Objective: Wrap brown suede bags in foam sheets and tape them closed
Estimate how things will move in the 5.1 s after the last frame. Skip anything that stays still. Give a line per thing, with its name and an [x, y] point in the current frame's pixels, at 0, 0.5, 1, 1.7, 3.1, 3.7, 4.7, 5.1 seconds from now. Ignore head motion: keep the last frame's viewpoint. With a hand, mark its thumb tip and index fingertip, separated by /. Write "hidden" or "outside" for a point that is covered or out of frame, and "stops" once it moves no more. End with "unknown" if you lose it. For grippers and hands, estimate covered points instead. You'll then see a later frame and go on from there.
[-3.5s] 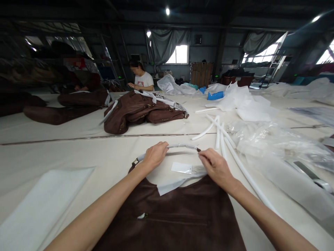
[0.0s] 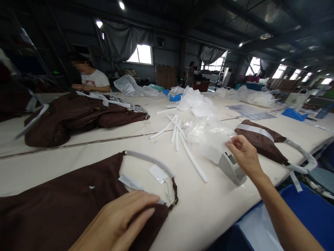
brown suede shoulder bag: [78, 213] [78, 213] [60, 242] outside outside outside outside outside
small white foam sheet: [217, 143] [185, 188] [208, 195] [191, 204] [155, 210] [152, 204] [156, 207] [158, 206]
right hand: [228, 144]/[230, 146] [191, 181]/[188, 169] [210, 190]/[208, 183] [189, 196]/[187, 199] [162, 197]/[159, 198] [165, 203]/[163, 205] [145, 199]/[152, 202] [160, 205]/[153, 199]

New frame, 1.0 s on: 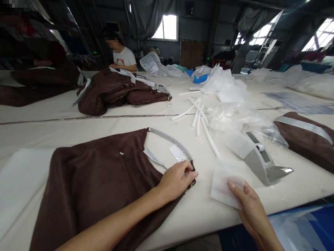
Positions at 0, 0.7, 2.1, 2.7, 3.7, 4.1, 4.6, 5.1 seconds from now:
brown suede shoulder bag: [102, 188] [94, 202] [91, 213] [89, 212] [93, 203] [92, 205] [90, 209] [93, 208]
small white foam sheet: [228, 185] [209, 189] [174, 185] [172, 180] [175, 183] [177, 183] [176, 188] [175, 191]
left hand: [195, 173]/[191, 174] [184, 183]/[180, 194] [173, 184]/[174, 180] [178, 185]/[181, 186] [179, 194]/[184, 187] [180, 198]/[184, 194] [173, 191]/[168, 187] [163, 186]/[168, 184]
right hand: [232, 181]/[229, 173] [208, 181]/[205, 183] [182, 176]/[178, 175] [184, 182]/[181, 183] [166, 174]/[172, 178] [180, 183]/[173, 175] [181, 184]/[175, 184] [185, 185]/[176, 193]

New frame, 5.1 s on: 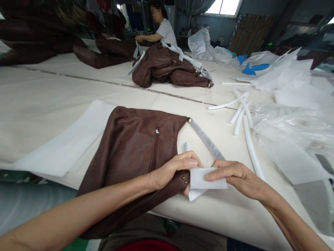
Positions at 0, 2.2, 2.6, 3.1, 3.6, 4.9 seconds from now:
brown suede shoulder bag: [137, 159] [166, 130] [134, 146] [132, 142] [135, 139] [135, 143]
small white foam sheet: [208, 178] [205, 160] [206, 161] [205, 161] [203, 162] [211, 172]
piece of clear tape: hidden outside [221, 181] [202, 166] [201, 168] hidden
left hand: [198, 169]/[200, 169] [209, 165]/[200, 164] [208, 166]/[199, 166] [206, 166]/[199, 167] [203, 164]/[199, 166] [212, 178]/[210, 169]
right hand: [220, 178]/[206, 181] outside [229, 184]/[222, 189] [207, 166]/[205, 177] [205, 171]/[202, 175] [220, 160]/[218, 158]

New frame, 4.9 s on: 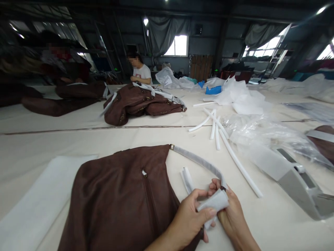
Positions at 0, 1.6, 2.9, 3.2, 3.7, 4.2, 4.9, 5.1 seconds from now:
brown suede shoulder bag: [123, 202] [151, 187] [136, 217] [128, 241] [134, 226] [131, 217] [128, 229] [133, 237]
small white foam sheet: [214, 203] [233, 248] stops
small white foam sheet: [268, 162] [268, 162] [279, 154] [225, 215] [191, 169] [181, 162] [183, 165] [185, 167]
left hand: [218, 210]/[212, 198] [180, 164]/[175, 166] [177, 178]/[175, 175] [175, 178]/[173, 174] [174, 173]/[172, 171] [175, 168]/[172, 166] [179, 174]/[183, 169] [179, 178]/[181, 174]
right hand: [218, 185]/[215, 182] [223, 154]/[218, 148] [295, 151]/[299, 149] [236, 202]/[235, 199] [191, 165]/[189, 159] [189, 164]/[187, 156] [200, 182]/[202, 163] [201, 176]/[195, 175]

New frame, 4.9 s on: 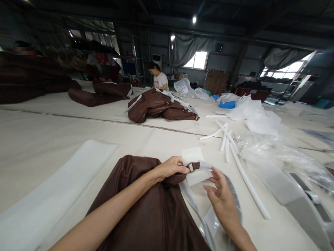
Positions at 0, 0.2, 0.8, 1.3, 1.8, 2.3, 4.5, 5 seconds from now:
brown suede shoulder bag: [144, 209] [147, 217] [148, 220] [151, 208] [150, 207] [147, 209] hidden hidden
small white foam sheet: [195, 166] [196, 168] [198, 173] [196, 171] [198, 172] [197, 173] hidden hidden
left hand: [191, 173]/[194, 170] [190, 177]/[192, 174] [193, 181]/[196, 176] [193, 179]/[192, 174] [196, 180]/[194, 181] [193, 176]/[192, 171] unknown
right hand: [208, 186]/[211, 169] [210, 180]/[204, 178] [204, 174]/[207, 180] [204, 172]/[206, 178] [212, 189]/[202, 180] [200, 178]/[199, 181] outside outside

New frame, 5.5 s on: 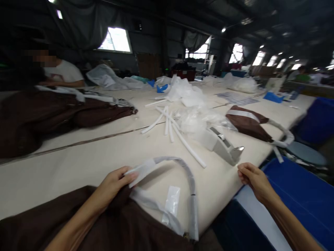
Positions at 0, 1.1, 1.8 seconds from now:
piece of clear tape: [235, 168] [134, 182] [131, 181]
right hand: [235, 165]/[239, 170] [134, 183]/[142, 188] [128, 180]/[134, 182]

